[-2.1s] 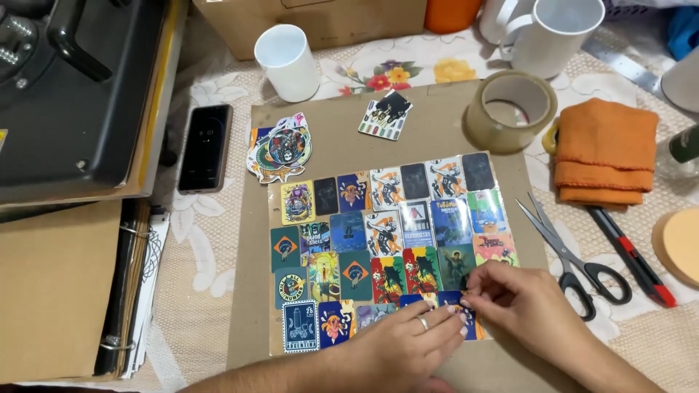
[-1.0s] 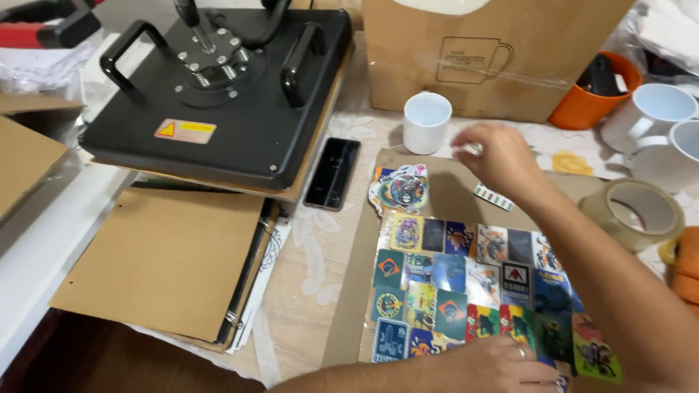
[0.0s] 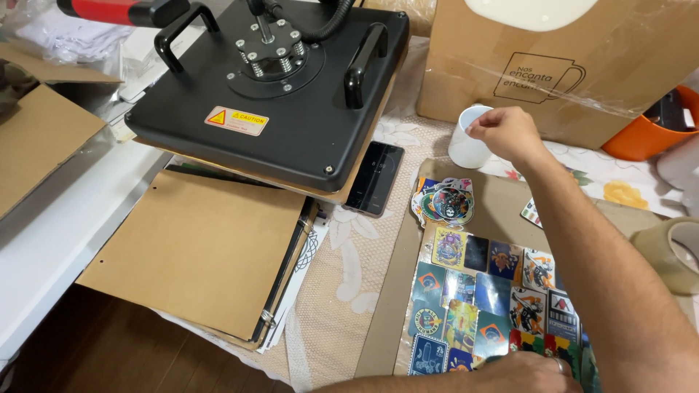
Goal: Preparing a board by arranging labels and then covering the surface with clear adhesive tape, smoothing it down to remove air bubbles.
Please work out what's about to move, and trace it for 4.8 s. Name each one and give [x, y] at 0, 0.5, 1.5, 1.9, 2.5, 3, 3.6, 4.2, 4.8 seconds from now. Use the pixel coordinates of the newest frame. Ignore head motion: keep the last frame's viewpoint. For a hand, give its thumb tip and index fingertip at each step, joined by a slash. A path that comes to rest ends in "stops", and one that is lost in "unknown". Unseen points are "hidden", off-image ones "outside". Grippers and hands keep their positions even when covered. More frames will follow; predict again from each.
left hand: outside [582, 387]/[587, 387] outside outside [663, 390]/outside outside outside [667, 350]/[690, 308] [667, 340]/[675, 327]
right hand: [469, 130]/[472, 134] [572, 206]/[531, 203] outside outside outside outside outside outside outside

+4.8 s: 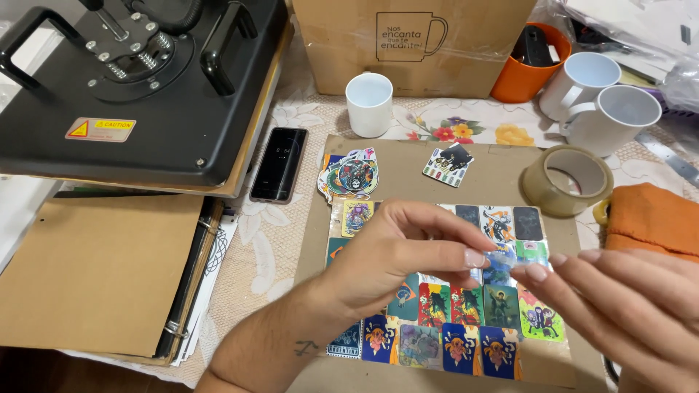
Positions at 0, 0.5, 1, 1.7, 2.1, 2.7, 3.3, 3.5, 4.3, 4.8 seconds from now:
black-handled scissors: [618, 309] [618, 309] [618, 309] [618, 309] [616, 328] [533, 368] [498, 261] [499, 260] [522, 265] [633, 316]
strip of clear tape: [513, 264] [530, 262] [516, 280] [506, 244] [474, 214] [505, 241] [486, 221] [487, 219] [413, 177] [360, 146]
left hand: [477, 257]/[489, 245] [467, 246]/[455, 215] [492, 278]/[503, 264] [481, 239]/[484, 227] [440, 210]/[440, 201] [480, 243]/[474, 229] [467, 223]/[460, 219] [466, 222]/[461, 214] [468, 213]/[456, 179] [342, 158]/[298, 134]
right hand: [574, 298]/[527, 272] [548, 271]/[566, 254] [537, 299]/[546, 277] [603, 298]/[612, 251] [624, 378]/[630, 331] [489, 351]/[509, 303] [452, 290]/[464, 263] [461, 273]/[470, 271] [510, 299]/[523, 260] [678, 347]/[655, 341]

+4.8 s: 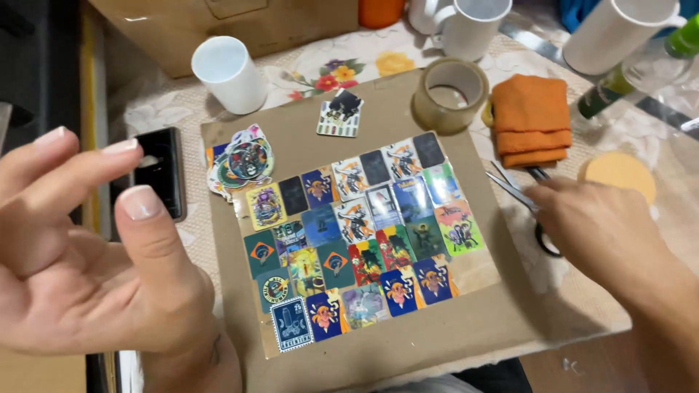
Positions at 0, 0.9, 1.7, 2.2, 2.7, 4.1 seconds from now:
black-and-white band sticker: [344, 105] [328, 82] [390, 265] [391, 265] [449, 224] [465, 258]
black-handled scissors: [531, 204] hidden [580, 247] stops
strip of clear tape: [146, 160] outside hidden hidden [385, 175] hidden
left hand: [125, 185]/[20, 184] outside [357, 314]/[346, 320] [353, 260]/[297, 278] [423, 250]/[366, 185] [447, 316]/[482, 267]
right hand: [569, 217]/[552, 218] [337, 85]/[337, 75] [432, 249]/[428, 245] [423, 256]/[426, 246] [470, 218]/[471, 202] [472, 262]/[479, 229]

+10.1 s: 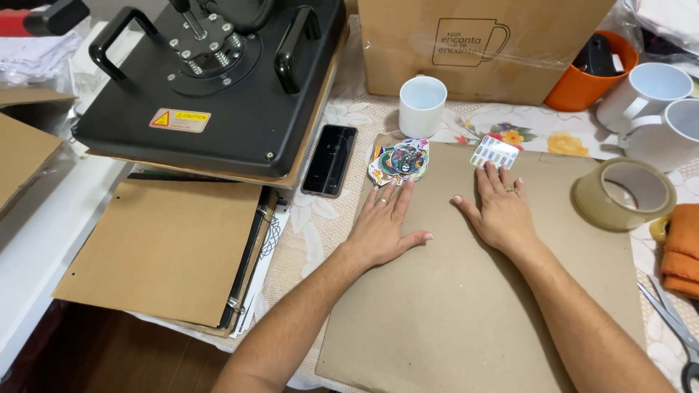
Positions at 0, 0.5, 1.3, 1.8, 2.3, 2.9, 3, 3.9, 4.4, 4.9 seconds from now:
blank glossy brown sheet: [164, 251] [164, 251] [150, 241] [360, 284] [483, 298] [499, 289] [486, 287] stops
pile of die-cut stickers: [400, 162] [400, 162] [400, 162] [400, 162] [400, 162] [400, 162] [400, 162] [400, 162] [400, 162] [409, 150]
left hand: [431, 238]/[410, 180] [255, 263]/[210, 231] [187, 279]/[145, 252] [464, 367]/[494, 348] outside/[643, 329] [434, 302]/[426, 218] [431, 284]/[426, 213] [424, 251]/[407, 181] [425, 240]/[400, 178] [412, 214]/[395, 157]
right hand: [455, 196]/[479, 169] [467, 200]/[492, 169] [473, 200]/[493, 169] [512, 179]/[504, 180] [599, 285]/[592, 266] [551, 237]/[549, 224] [504, 237]/[500, 220] [462, 202]/[460, 191] [456, 207]/[454, 194] [456, 207]/[454, 193]

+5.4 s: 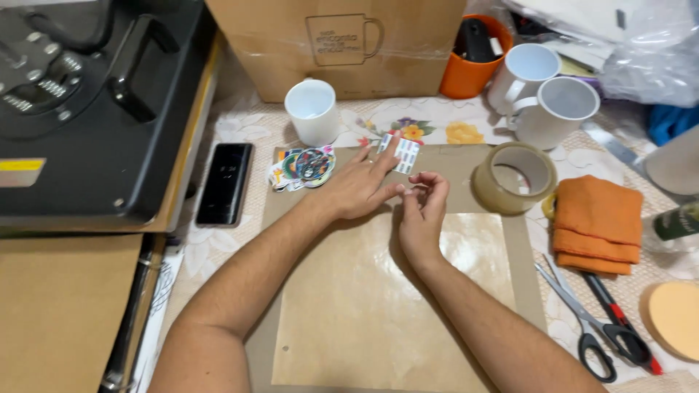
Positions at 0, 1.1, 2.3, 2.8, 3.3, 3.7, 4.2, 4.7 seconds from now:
roll of clear packing tape: [514, 178] [514, 178] [480, 223] [495, 243] [456, 287] [487, 264] [494, 263] [491, 259]
strip of clear tape: hidden [361, 68] [344, 105] [396, 210] [407, 203] [388, 251] [374, 217] [387, 227]
white mug: [312, 111] [303, 94] [291, 111] stops
left hand: [405, 191]/[400, 137] [335, 111]/[355, 81] [352, 220]/[326, 126] [394, 274]/[361, 228] [391, 309]/[367, 225] [400, 297]/[346, 268] [414, 307]/[337, 236] [404, 281]/[353, 249]
right hand: [408, 191]/[422, 176] [404, 188]/[422, 164] [483, 289]/[484, 264] [512, 274]/[499, 282] [482, 316]/[466, 315] [487, 357]/[492, 308] [472, 353]/[498, 316] [466, 349]/[492, 309]

